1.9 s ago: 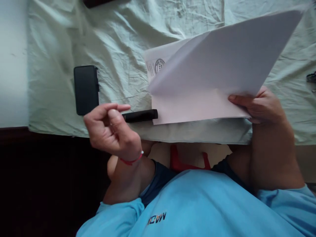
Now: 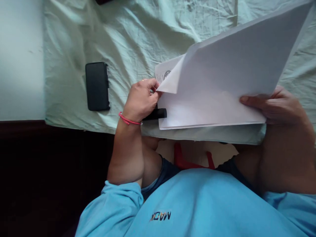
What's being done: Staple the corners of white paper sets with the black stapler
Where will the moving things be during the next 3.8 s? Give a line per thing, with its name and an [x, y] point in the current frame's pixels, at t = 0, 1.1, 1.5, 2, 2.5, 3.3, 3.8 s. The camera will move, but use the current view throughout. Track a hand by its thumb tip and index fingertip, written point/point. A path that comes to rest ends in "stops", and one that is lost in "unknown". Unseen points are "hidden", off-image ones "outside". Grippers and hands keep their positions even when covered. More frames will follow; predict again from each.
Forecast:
stack of white paper sheets: [227, 79] [222, 80] [225, 78] [223, 76] stops
left hand: [161, 92]/[161, 95] [162, 95]/[155, 100] [162, 86]/[154, 92] [162, 91]/[155, 97] [163, 93]/[157, 97] [165, 95]/[159, 98] [164, 96]/[159, 99]
right hand: [237, 101]/[242, 95] [237, 101]/[240, 95] [237, 98]/[241, 91] [238, 97]/[242, 90] [238, 95]/[244, 89] [239, 98]/[245, 92] [240, 99]/[244, 91]

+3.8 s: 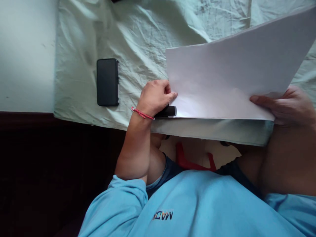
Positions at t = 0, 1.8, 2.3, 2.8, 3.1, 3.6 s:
stack of white paper sheets: [235, 75] [248, 60] [230, 62] [230, 68] [233, 65] [243, 59]
left hand: [174, 94]/[169, 97] [198, 66]/[196, 64] [180, 78]/[181, 68] [183, 81]/[179, 75] [189, 78]/[181, 77] [195, 79]/[187, 86]
right hand: [249, 100]/[252, 93] [281, 82]/[279, 73] [276, 56]/[273, 49] [266, 63]/[262, 58] [267, 66]/[263, 61] [280, 68]/[275, 61]

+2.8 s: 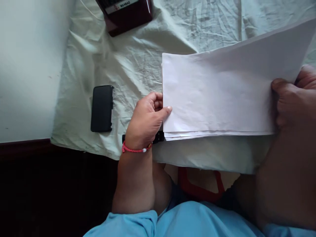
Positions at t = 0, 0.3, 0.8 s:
stack of white paper sheets: [229, 91] [232, 88] [243, 82]
left hand: [176, 107]/[171, 100] [181, 106]/[173, 103] [188, 106]/[181, 111]
right hand: [272, 82]/[266, 76] [273, 85]/[267, 79] [292, 88]/[283, 79]

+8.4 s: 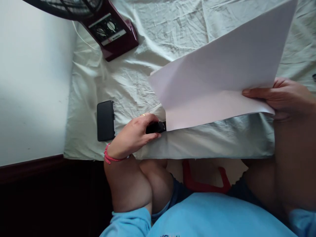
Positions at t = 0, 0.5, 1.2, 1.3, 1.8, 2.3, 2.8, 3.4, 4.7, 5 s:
stack of white paper sheets: [225, 78] [218, 80] [226, 78] [224, 78] [222, 79] [223, 80] [219, 80] [216, 84] [216, 80] [220, 76]
left hand: [160, 133]/[159, 127] [160, 119]/[160, 122] [165, 118]/[163, 124] [166, 117]/[163, 123] [163, 113]/[153, 105] [164, 116]/[162, 118] [161, 108]/[160, 124] [161, 112]/[159, 119] [144, 108]/[144, 115] [150, 102]/[149, 106]
right hand: [241, 96]/[244, 90] [237, 97]/[241, 92] [242, 95]/[245, 91] [242, 95]/[245, 91] [242, 95]/[246, 90] [238, 96]/[240, 92] [237, 95]/[240, 91] [234, 95]/[236, 93] [234, 91]/[237, 88] [241, 90]/[244, 82]

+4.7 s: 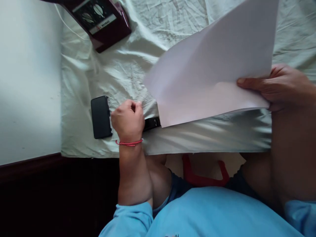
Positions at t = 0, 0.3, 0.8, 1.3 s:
stack of white paper sheets: [215, 71] [219, 66] [208, 66] [208, 63]
left hand: [140, 103]/[140, 111] [145, 96]/[145, 101] [150, 93]/[143, 108] [154, 94]/[144, 106]
right hand: [234, 83]/[237, 80] [241, 82]/[244, 73] [241, 74]/[241, 71] [244, 70]/[246, 67]

